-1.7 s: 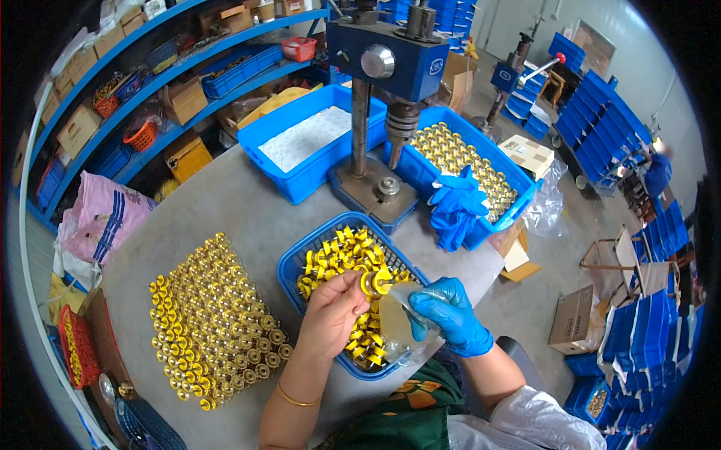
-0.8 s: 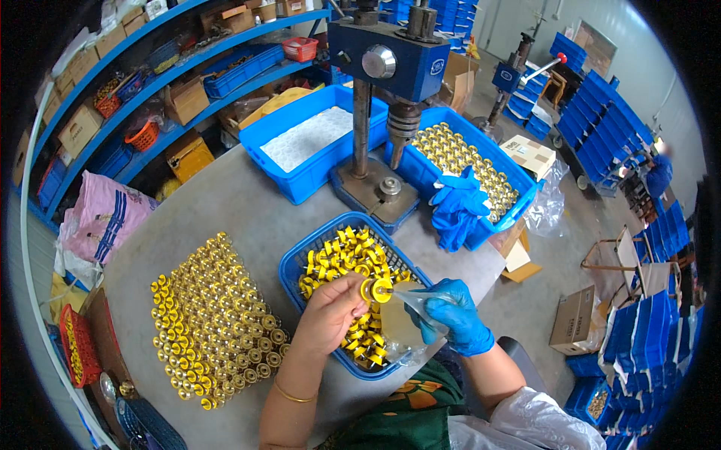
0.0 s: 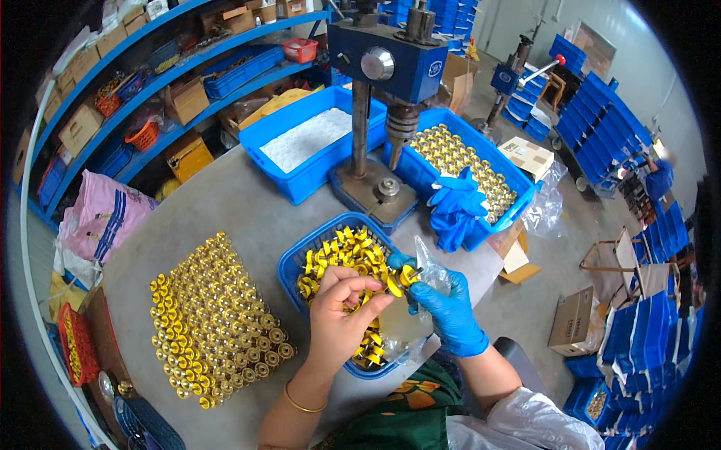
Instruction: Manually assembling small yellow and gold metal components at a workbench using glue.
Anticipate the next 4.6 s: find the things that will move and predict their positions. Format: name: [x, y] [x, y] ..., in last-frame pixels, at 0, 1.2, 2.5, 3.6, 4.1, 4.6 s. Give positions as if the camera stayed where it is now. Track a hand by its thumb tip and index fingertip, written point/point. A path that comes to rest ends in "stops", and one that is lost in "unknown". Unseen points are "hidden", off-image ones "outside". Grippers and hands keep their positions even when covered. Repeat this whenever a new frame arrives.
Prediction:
yellow spool-shaped rotor: [401, 280] [375, 282] [201, 401] stops
yellow spool-shaped rotor: hidden hidden hidden hidden [353, 286] [375, 287]
left hand: [384, 302]/[375, 289] [357, 283]/[367, 277] [203, 400]/[197, 399] [346, 310]/[343, 307] [346, 288]/[347, 291] [364, 290]/[371, 281]
right hand: [410, 286]/[401, 266] [416, 298]/[399, 306] [451, 262]/[441, 298] [437, 288]/[426, 318] [415, 298]/[407, 325] [412, 302]/[409, 326]

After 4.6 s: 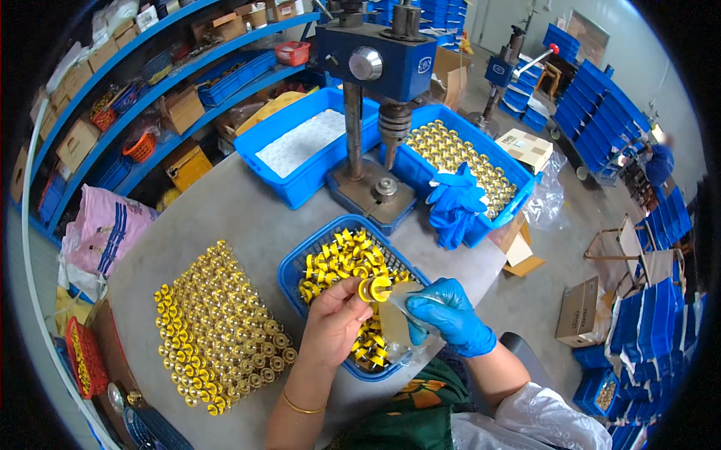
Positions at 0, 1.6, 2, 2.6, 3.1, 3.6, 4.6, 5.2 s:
yellow spool-shaped rotor: [375, 289] [400, 284] [368, 277] [375, 287] [374, 288] [269, 275] [173, 283] hidden
left hand: [364, 293]/[371, 284] [383, 308]/[374, 293] [358, 293]/[354, 282] [357, 292]/[363, 280] [355, 289]/[367, 280] [250, 280]/[248, 279] [168, 281]/[165, 280] [344, 281]/[336, 272]
right hand: [411, 304]/[410, 328] [403, 295]/[395, 271] [420, 287]/[405, 299] [411, 297]/[411, 327] [411, 300]/[408, 320] [442, 287]/[425, 308] [436, 293]/[418, 312] [417, 309]/[409, 315]

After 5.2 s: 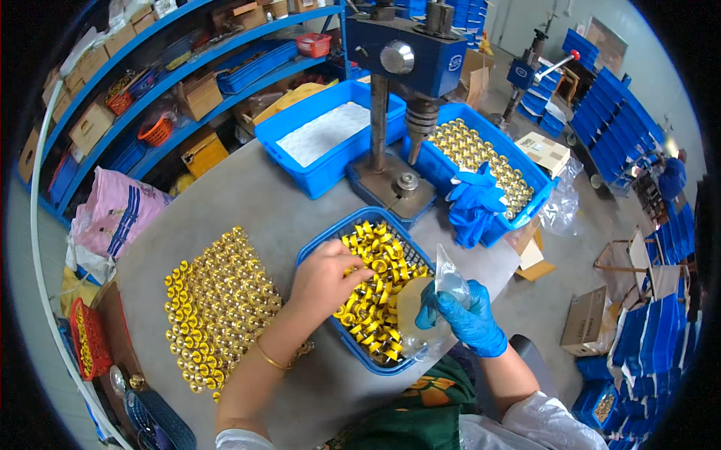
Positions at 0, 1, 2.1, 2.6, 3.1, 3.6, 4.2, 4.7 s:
yellow spool-shaped rotor: hidden [383, 270] [383, 278] [386, 283] [422, 277] [384, 270] [386, 282] [384, 280]
left hand: [362, 273]/[354, 264] [371, 279]/[376, 265] [367, 276]/[378, 276] [368, 281]/[371, 275] [397, 305]/[389, 288] [380, 284]/[374, 275] [375, 289]/[373, 279] [370, 284]/[378, 282]
right hand: [437, 304]/[427, 310] [436, 295]/[426, 320] [431, 293]/[423, 316] [447, 289]/[427, 303] [422, 291]/[413, 270] [436, 283]/[416, 276] [427, 294]/[426, 324] [427, 293]/[427, 325]

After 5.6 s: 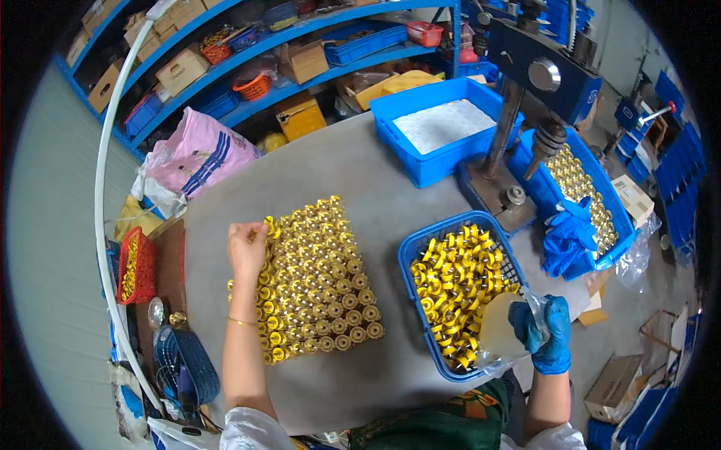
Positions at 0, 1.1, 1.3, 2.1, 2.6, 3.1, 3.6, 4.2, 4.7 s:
yellow spool-shaped rotor: hidden hidden hidden [484, 283] [489, 288] [484, 289] [488, 300] [517, 295] [490, 285]
left hand: [267, 229]/[262, 228] [438, 252]/[436, 244] [446, 252]/[443, 249] [473, 286]/[482, 278] [475, 289]/[486, 281] [468, 285]/[477, 284] [476, 291]/[479, 283] [493, 313]/[491, 298] [475, 291]/[476, 282]
right hand: [554, 302]/[536, 337] [543, 307]/[523, 336] [541, 309]/[515, 331] [525, 314]/[509, 342] [521, 315]/[511, 341] [522, 314]/[515, 344] [523, 316]/[513, 313] [518, 308]/[511, 287] [534, 312]/[510, 332]

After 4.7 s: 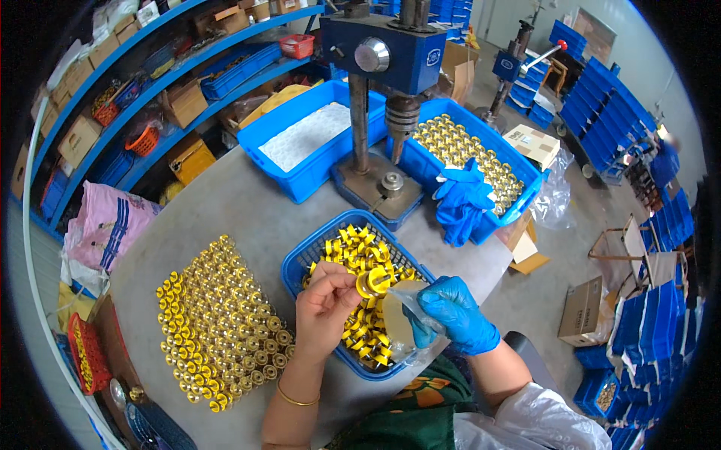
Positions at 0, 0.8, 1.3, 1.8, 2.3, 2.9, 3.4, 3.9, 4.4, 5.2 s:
yellow spool-shaped rotor: [374, 282] [375, 291] [374, 293] [202, 285] [160, 293] hidden hidden hidden hidden hidden
left hand: [360, 293]/[358, 284] [356, 289]/[362, 286] [358, 292]/[367, 293] [197, 288]/[194, 287] [176, 297]/[173, 298] [313, 269]/[308, 260] [331, 244]/[331, 240] [319, 249]/[316, 244] [360, 297]/[364, 290] [352, 298]/[361, 283]
right hand: [421, 298]/[409, 322] [413, 300]/[416, 330] [414, 299]/[412, 326] [447, 283]/[443, 314] [443, 275]/[443, 316] [431, 294]/[427, 323] [428, 292]/[414, 320] [422, 292]/[415, 317] [410, 309]/[412, 340] [408, 310]/[415, 337]

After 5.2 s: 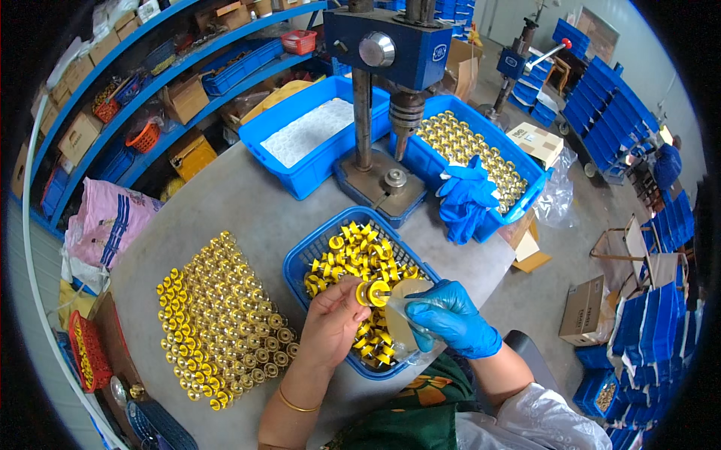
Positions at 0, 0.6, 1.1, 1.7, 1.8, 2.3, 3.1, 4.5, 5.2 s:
yellow spool-shaped rotor: [374, 292] [378, 296] [407, 289] [377, 281] [382, 287] [381, 289] [287, 287] hidden hidden
left hand: [354, 296]/[363, 281] [360, 299]/[359, 286] [392, 316]/[381, 296] [367, 292]/[362, 280] [369, 297]/[364, 282] [365, 296]/[367, 284] [265, 292]/[263, 289] [336, 278]/[332, 271] [338, 281]/[332, 280]
right hand: [411, 309]/[418, 336] [425, 300]/[412, 304] [410, 302]/[399, 275] [429, 294]/[416, 320] [423, 297]/[421, 329] [418, 301]/[416, 328] [454, 289]/[439, 311] [422, 331]/[417, 321] [416, 307]/[395, 307]

